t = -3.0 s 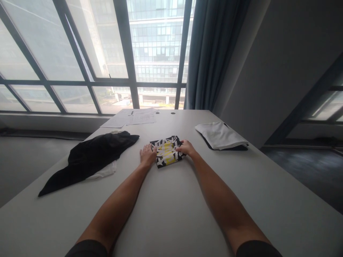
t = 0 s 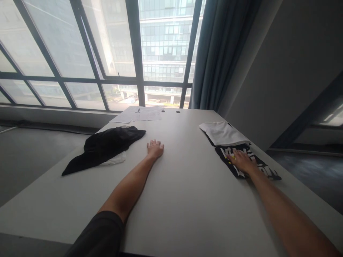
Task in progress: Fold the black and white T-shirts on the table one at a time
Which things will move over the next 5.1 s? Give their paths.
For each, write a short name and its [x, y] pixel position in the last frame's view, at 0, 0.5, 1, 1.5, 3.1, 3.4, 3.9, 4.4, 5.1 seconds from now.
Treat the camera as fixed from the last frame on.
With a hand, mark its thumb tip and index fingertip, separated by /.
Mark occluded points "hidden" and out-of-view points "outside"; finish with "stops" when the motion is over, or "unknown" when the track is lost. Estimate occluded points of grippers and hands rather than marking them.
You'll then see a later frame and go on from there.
black Nike T-shirt: [105, 146] [128, 142] [156, 137] [171, 155] [178, 127] [173, 150] [174, 158] [175, 147] [174, 143]
right hand: [228, 154]/[232, 151] [200, 145]/[200, 143] [172, 138]/[172, 134] [194, 118]/[196, 125] [231, 69]/[234, 70] [201, 108]/[202, 104] [185, 143]/[186, 139] [186, 133]/[188, 128] [188, 169]/[186, 162]

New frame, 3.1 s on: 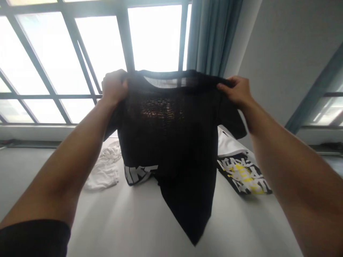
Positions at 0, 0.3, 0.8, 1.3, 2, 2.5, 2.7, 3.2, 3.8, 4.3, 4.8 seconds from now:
black Nike T-shirt: [170, 143] [168, 166] [170, 174] [171, 161] [169, 158] [167, 159] [166, 159] [168, 166] [166, 175] [166, 173] [166, 179]
left hand: [128, 75]/[127, 76] [145, 119]/[145, 116] [158, 156]/[155, 151] [158, 146]/[157, 145] [143, 166]/[145, 166] [157, 178]/[158, 176] [154, 179]/[156, 177] [143, 194]/[143, 192] [142, 183]/[140, 184] [134, 174]/[134, 163] [133, 172]/[131, 171]
right hand: [217, 83]/[220, 84] [194, 119]/[195, 114] [181, 156]/[183, 151] [182, 144]/[183, 139] [185, 186]/[183, 178] [187, 177]/[188, 179] [191, 178]/[195, 181] [195, 185]/[202, 186] [194, 177]/[195, 180] [191, 180]/[192, 165] [191, 175]/[192, 169]

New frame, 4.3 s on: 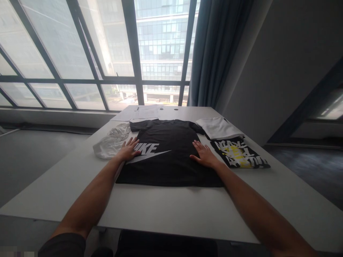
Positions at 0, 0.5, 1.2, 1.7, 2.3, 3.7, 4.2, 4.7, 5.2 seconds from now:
black Nike T-shirt: [168, 150] [168, 155] [164, 157] [166, 157] [174, 162] [176, 159] [176, 157] [177, 156] [179, 148]
left hand: [140, 150]/[140, 142] [139, 148]/[137, 148] [133, 128]/[129, 128] [141, 115]/[141, 113] [166, 133]/[163, 132] [166, 142]/[165, 140] [170, 151]/[169, 141] [171, 153]/[171, 142] [182, 166]/[180, 151]
right hand: [190, 156]/[191, 145] [190, 152]/[191, 148] [194, 133]/[196, 131] [194, 133]/[195, 132] [194, 133]/[195, 132] [173, 126]/[175, 127] [176, 127]/[176, 125] [172, 125]/[174, 123] unknown

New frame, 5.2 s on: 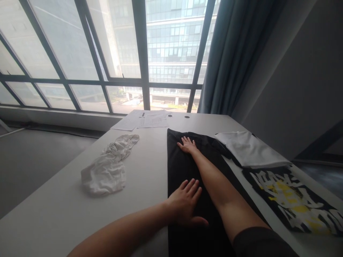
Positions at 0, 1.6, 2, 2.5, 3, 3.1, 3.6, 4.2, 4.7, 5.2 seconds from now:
black Nike T-shirt: [201, 184] [190, 189] [181, 184] [183, 189] [181, 185] [181, 185] [183, 192] [183, 192] [187, 195] [191, 202]
left hand: [210, 226]/[202, 188] [176, 170]/[176, 165] [170, 157]/[172, 156] [177, 173]/[176, 163] [177, 172]/[176, 163] [177, 172]/[176, 163] [178, 168]/[175, 160] [193, 179]/[185, 174] [196, 214]/[185, 207] [207, 241]/[189, 235]

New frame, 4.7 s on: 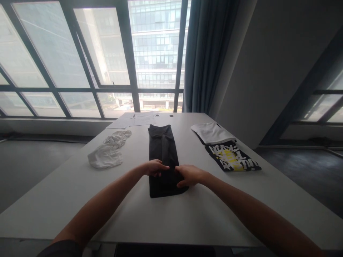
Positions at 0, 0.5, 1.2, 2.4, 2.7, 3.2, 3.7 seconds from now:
black Nike T-shirt: [165, 158] [166, 160] [167, 161] [171, 156] [169, 147] [167, 137] [167, 138]
left hand: [170, 168]/[164, 167] [175, 177]/[165, 178] [165, 170]/[161, 161] [167, 149]/[166, 143] [166, 145]/[165, 140] [166, 156]/[165, 148] [158, 153]/[159, 153]
right hand: [180, 186]/[176, 175] [186, 188]/[184, 184] [169, 160]/[171, 153] [171, 130]/[174, 128] [169, 145]/[171, 141] [172, 143]/[173, 140] [180, 156]/[179, 155]

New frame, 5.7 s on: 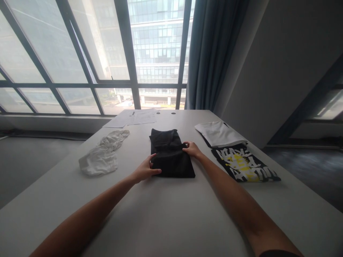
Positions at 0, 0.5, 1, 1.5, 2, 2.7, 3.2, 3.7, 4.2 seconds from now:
black Nike T-shirt: [170, 154] [168, 156] [167, 155] [166, 155] [166, 155] [164, 161] [164, 160] [165, 158] [166, 158]
right hand: [183, 149]/[183, 144] [180, 148]/[178, 141] [174, 153]/[175, 146] [170, 160]/[172, 152] [183, 176]/[182, 173] [173, 143]/[174, 138] [165, 156]/[168, 148] [168, 154]/[171, 147] [173, 156]/[184, 151]

